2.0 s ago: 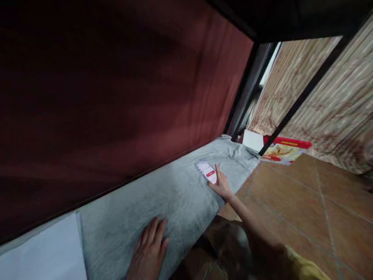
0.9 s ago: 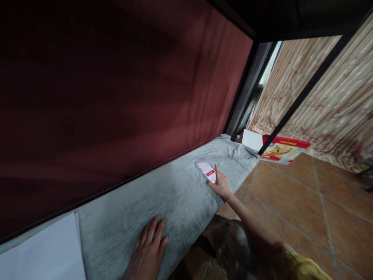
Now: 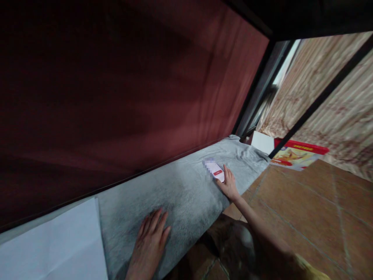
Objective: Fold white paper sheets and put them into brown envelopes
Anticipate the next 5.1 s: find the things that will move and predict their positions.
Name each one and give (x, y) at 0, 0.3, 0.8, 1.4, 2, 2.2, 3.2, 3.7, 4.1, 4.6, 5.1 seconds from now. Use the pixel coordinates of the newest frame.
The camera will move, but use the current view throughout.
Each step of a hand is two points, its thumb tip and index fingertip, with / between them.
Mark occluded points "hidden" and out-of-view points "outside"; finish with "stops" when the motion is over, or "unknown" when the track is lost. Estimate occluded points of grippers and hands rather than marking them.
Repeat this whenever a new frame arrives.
white paper sheet: (54, 250) (54, 250) (54, 250) outside outside outside (142, 227) (149, 224) (148, 225) (146, 225) (153, 224)
left hand: (167, 228)/(169, 214) (76, 252)/(78, 238) outside outside outside outside (116, 239)/(107, 225) unknown
right hand: (219, 179)/(225, 166) (191, 194)/(187, 188) outside/(104, 279) outside/(100, 279) (93, 271)/outside (90, 275)/outside (176, 225)/(172, 219) (182, 212)/(175, 203) (183, 215)/(167, 208) (178, 215)/(166, 204) (181, 219)/(170, 212)

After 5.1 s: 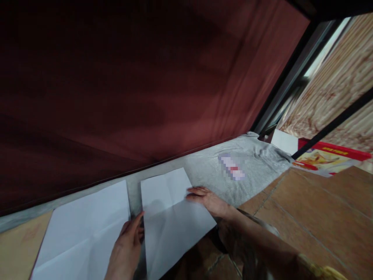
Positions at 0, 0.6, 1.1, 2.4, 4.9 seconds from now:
white paper sheet: (172, 208) (173, 210) (170, 205) (169, 196) (171, 202)
left hand: (141, 230)/(146, 215) (144, 240)/(159, 217) (144, 240)/(157, 219) (150, 219)/(148, 227) unknown
right hand: (195, 208)/(185, 200) (195, 211)/(187, 202) (195, 204)/(188, 200) (194, 191)/(197, 196) (187, 229)/(172, 213)

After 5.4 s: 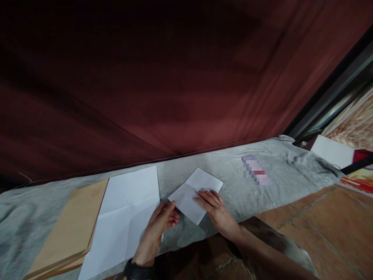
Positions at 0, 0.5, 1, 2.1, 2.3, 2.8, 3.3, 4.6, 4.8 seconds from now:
white paper sheet: (195, 194) (200, 201) (209, 195) (199, 205) (198, 196) (197, 194) stops
left hand: (180, 203)/(176, 209) (179, 199)/(176, 197) unknown
right hand: (210, 209)/(195, 200) (213, 211)/(205, 217) (224, 200)/(217, 195) (216, 208)/(208, 205) (213, 203)/(208, 201) (213, 200)/(213, 196) (214, 196)/(212, 188) stops

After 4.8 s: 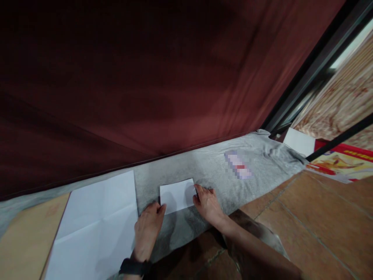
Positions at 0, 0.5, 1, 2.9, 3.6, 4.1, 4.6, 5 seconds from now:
brown envelope: (28, 243) (28, 243) (28, 243) hidden (18, 256) (48, 238) (135, 211) (137, 212)
right hand: (196, 197)/(194, 188) (196, 191)/(196, 191) (194, 191)/(196, 191) (190, 192)/(188, 189) (189, 192)/(187, 190) (189, 190)/(186, 180) (160, 216)/(155, 215) (164, 213)/(164, 212)

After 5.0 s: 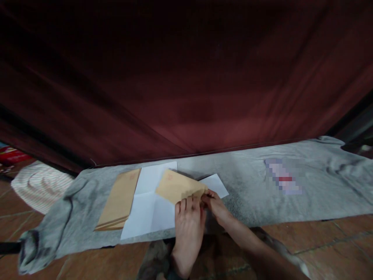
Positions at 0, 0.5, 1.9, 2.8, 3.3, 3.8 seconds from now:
brown envelope: (181, 189) (187, 210) (186, 203) (184, 206) (184, 205) (181, 200)
left hand: (198, 209)/(198, 198) (185, 242)/(185, 194) (188, 225)/(192, 190) (187, 228)/(190, 192) (187, 224)/(190, 189) (184, 218)/(183, 185)
right hand: (199, 197)/(198, 197) (205, 205)/(200, 201) (208, 198)/(207, 196) (204, 200)/(199, 193) (203, 197)/(200, 191) (212, 183)/(205, 176)

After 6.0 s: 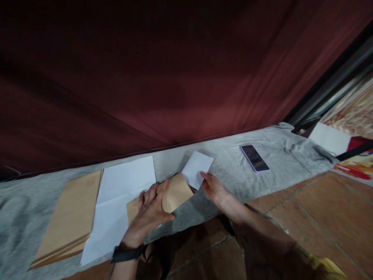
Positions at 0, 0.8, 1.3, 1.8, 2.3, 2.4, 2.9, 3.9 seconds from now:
white paper sheet: hidden (197, 171) (198, 170) (198, 174) (199, 176) (198, 177) (196, 179) hidden
brown envelope: (163, 198) (163, 198) (164, 198) (164, 198) (165, 198) (165, 198) (168, 196) (170, 195)
left hand: (169, 214)/(166, 183) (172, 214)/(167, 181) (171, 215)/(167, 182) (171, 216)/(167, 182) (172, 216)/(169, 181) (172, 216)/(170, 181) (174, 214)/(172, 180) (176, 213)/(173, 180)

